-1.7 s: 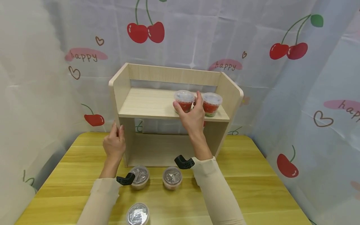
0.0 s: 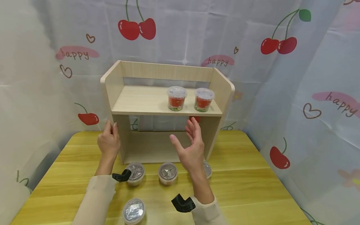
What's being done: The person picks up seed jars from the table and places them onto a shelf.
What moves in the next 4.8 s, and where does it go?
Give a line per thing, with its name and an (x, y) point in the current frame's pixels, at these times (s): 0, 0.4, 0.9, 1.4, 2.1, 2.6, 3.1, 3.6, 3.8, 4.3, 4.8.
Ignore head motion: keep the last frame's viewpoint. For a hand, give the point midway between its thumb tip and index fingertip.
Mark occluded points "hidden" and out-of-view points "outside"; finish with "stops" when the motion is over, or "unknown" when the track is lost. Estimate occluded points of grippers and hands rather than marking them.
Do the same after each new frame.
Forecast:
right hand: (184, 126) (180, 135) (174, 145) (166, 157) (157, 170) (152, 179) (147, 187) (144, 192) (143, 193) (142, 196) (140, 200)

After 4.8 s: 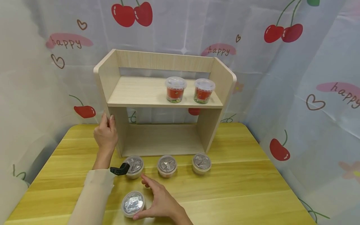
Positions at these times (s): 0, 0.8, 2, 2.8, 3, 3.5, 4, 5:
clear lidded seed jar with red label: (134, 204) (134, 204) (134, 205) (136, 200) (137, 197) (141, 193) (145, 185) (151, 170)
right hand: (139, 194) (137, 200) (134, 205) (135, 201) (137, 198) (141, 193) (145, 184) (150, 170)

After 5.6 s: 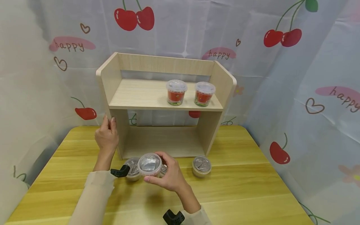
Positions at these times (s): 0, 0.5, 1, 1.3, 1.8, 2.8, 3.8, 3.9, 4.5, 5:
clear lidded seed jar with red label: (150, 166) (149, 158) (147, 147) (147, 140) (150, 124) (148, 109) (142, 95) (142, 92) stops
right hand: (150, 166) (148, 158) (146, 146) (147, 139) (150, 123) (148, 107) (143, 91) (142, 90) (144, 87) (144, 87)

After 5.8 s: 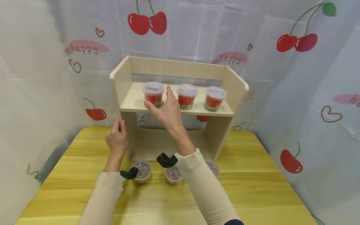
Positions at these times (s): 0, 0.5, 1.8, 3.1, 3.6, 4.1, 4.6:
right hand: (159, 93) (162, 100) (185, 124) (203, 142) (209, 146) (215, 151) (218, 156)

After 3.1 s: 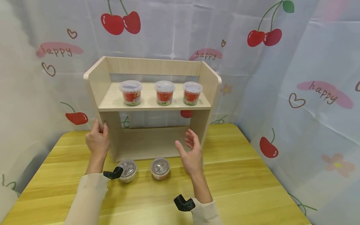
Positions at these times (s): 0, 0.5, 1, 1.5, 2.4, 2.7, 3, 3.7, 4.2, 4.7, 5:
right hand: (183, 136) (190, 139) (196, 143) (199, 148) (198, 156) (198, 157) (198, 159) (196, 161) stops

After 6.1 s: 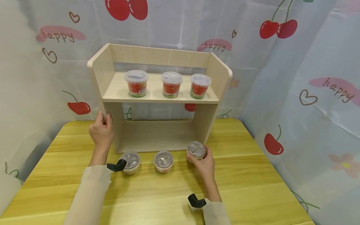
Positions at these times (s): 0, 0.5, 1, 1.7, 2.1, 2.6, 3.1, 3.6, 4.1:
small clear seed jar with silver foil lid: (196, 152) (195, 146) (193, 143) (191, 140) (190, 139) (188, 138) stops
right hand: (198, 150) (197, 144) (195, 141) (192, 138) (192, 137) stops

